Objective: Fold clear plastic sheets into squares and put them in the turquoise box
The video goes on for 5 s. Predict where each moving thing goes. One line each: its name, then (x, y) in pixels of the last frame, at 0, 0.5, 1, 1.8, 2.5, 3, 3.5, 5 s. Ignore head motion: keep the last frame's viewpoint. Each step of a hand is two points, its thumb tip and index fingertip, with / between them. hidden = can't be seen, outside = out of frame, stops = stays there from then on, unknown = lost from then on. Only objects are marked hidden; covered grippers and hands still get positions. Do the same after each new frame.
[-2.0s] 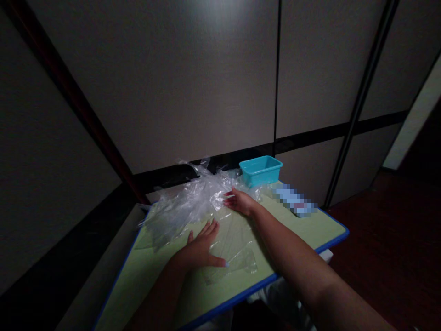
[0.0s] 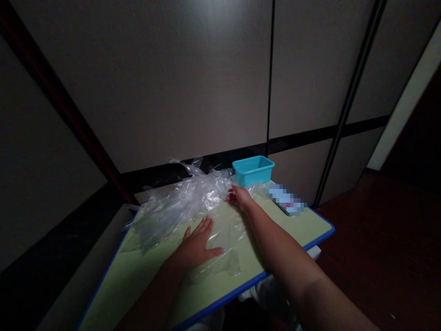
left hand: (222, 251)/(213, 220) (223, 251)/(213, 219) (224, 255)/(218, 222) (224, 254)/(212, 220) (225, 256)/(212, 219) (217, 266)/(212, 224) (221, 271)/(213, 222) (219, 272)/(213, 224)
right hand: (233, 185)/(229, 191) (226, 183)/(216, 184) (214, 230)/(204, 220) (225, 248)/(217, 229) (245, 218)/(245, 205) (212, 260)/(214, 237) (245, 241)/(245, 222) (260, 271)/(259, 242)

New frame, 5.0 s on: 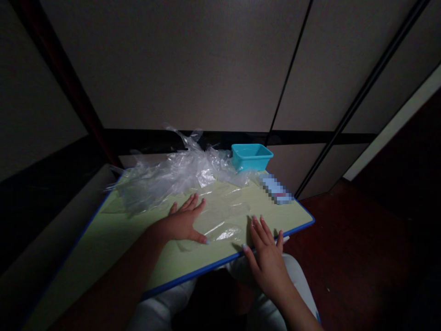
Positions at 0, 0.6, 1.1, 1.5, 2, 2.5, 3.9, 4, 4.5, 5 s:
left hand: (206, 244)/(204, 200) (203, 243)/(203, 202) (203, 248)/(204, 202) (203, 248)/(203, 201) (205, 240)/(202, 200) (203, 249)/(205, 202) (206, 253)/(211, 205) (206, 253)/(211, 205) (206, 257)/(211, 204) (205, 253)/(209, 203)
right hand: (246, 246)/(248, 223) (199, 264)/(207, 227) unknown

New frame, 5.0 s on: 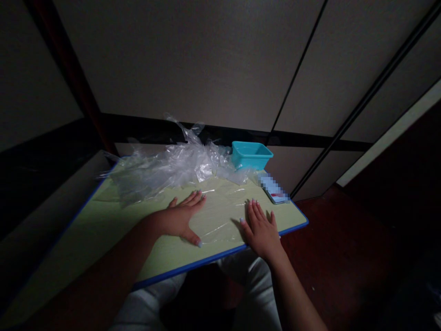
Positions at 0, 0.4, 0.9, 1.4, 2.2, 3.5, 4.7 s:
clear plastic glove-shaped sheet: (220, 216) (213, 217) (213, 217) (213, 217) (212, 216) (214, 219) (213, 221)
left hand: (198, 247)/(206, 198) (204, 215)/(204, 189) (197, 231)/(203, 197) (203, 211)/(207, 195) (198, 208)/(202, 193) stops
right hand: (242, 221)/(249, 203) (244, 220)/(246, 202) (219, 195)/(219, 184) (215, 180)/(216, 176) (215, 179)/(211, 177) (226, 191)/(221, 193) (225, 199)/(220, 197)

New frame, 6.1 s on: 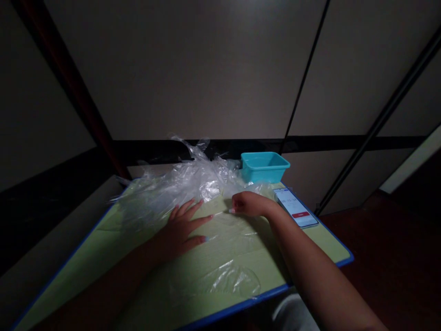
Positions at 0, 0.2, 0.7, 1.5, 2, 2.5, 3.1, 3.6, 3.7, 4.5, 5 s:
right hand: (231, 212)/(235, 209) (231, 212)/(232, 212) (226, 209)/(228, 210) (226, 220)/(230, 219) (228, 220)/(232, 220) (226, 213)/(230, 212) (225, 225)/(223, 196) unknown

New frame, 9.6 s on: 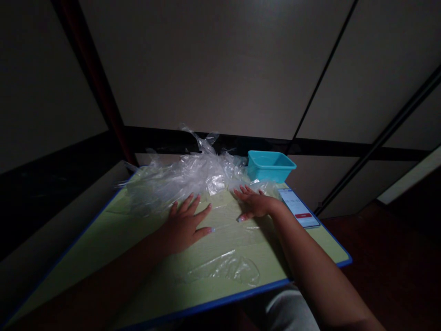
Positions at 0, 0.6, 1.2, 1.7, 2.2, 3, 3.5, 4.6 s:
clear plastic glove-shaped sheet: (220, 245) (220, 245) (219, 245) (217, 243) (215, 243) (215, 243) (210, 246) (209, 240)
right hand: (239, 223)/(235, 190) (234, 225)/(230, 191) (229, 216)/(230, 191) (230, 221)/(228, 190) (230, 221)/(224, 193) (238, 273)/(205, 222) (242, 279)/(226, 263) (225, 263)/(228, 256)

